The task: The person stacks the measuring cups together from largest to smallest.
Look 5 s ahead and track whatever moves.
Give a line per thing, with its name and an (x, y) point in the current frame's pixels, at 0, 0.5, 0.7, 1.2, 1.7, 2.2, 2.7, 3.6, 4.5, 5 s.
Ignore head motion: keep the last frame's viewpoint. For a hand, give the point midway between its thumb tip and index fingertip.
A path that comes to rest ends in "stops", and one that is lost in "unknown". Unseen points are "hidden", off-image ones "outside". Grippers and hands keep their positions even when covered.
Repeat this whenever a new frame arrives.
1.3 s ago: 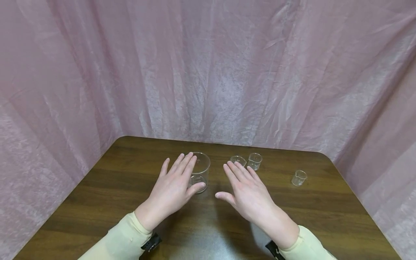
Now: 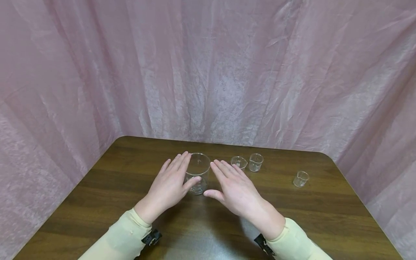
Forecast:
large glass beaker: (198, 173) (198, 173) (198, 173) (198, 174) (199, 175) (202, 176) (206, 178) (211, 180) (214, 184) (214, 184)
left hand: (194, 166) (193, 165) (193, 164) (193, 164) (195, 165) (198, 166) (202, 167) (208, 170) stops
right hand: (207, 177) (204, 177) (204, 178) (205, 180) (207, 182) (209, 183) (214, 184) unknown

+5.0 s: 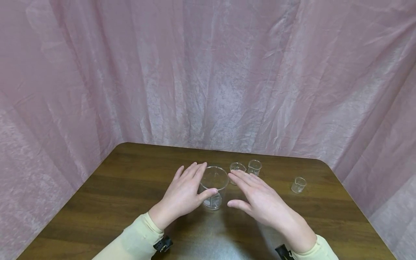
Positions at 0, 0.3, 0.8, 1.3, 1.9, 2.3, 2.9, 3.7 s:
right hand: (227, 188) (229, 182) (231, 176) (232, 172) (232, 171) stops

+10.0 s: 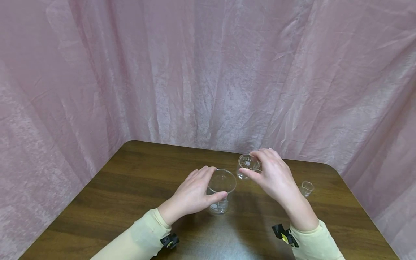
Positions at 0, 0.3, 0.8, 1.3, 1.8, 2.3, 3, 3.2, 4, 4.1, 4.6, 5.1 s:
medium glass beaker: (246, 166) (246, 166) (243, 167) (240, 169) (235, 171) (232, 174) (228, 180) (227, 181) (225, 183) (225, 183) (223, 184) (222, 186)
right hand: (243, 163) (242, 164) (240, 165) (236, 166) (232, 168) (228, 172) (223, 178) (223, 179) (220, 180) stops

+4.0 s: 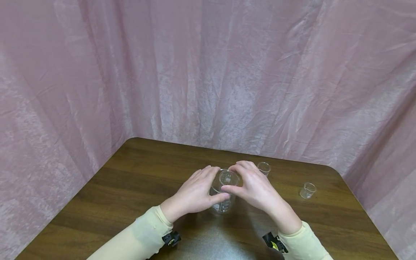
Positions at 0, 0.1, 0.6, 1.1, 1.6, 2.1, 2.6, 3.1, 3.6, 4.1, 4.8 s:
medium glass beaker: (228, 183) (228, 183) (226, 183) (225, 185) (224, 187) (224, 189) (223, 192) (223, 194) (223, 195) stops
right hand: (223, 179) (223, 179) (222, 180) (221, 180) (220, 183) (221, 184) (222, 186) (222, 187) stops

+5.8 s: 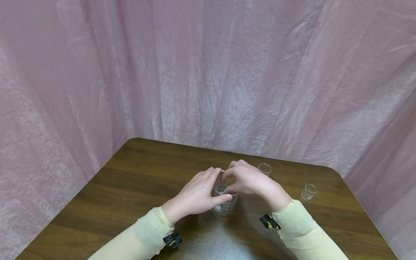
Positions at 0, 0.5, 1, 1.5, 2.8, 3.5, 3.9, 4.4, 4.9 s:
right hand: (222, 188) (223, 182) (225, 178) (230, 175) (247, 165) (254, 164) (255, 163) stops

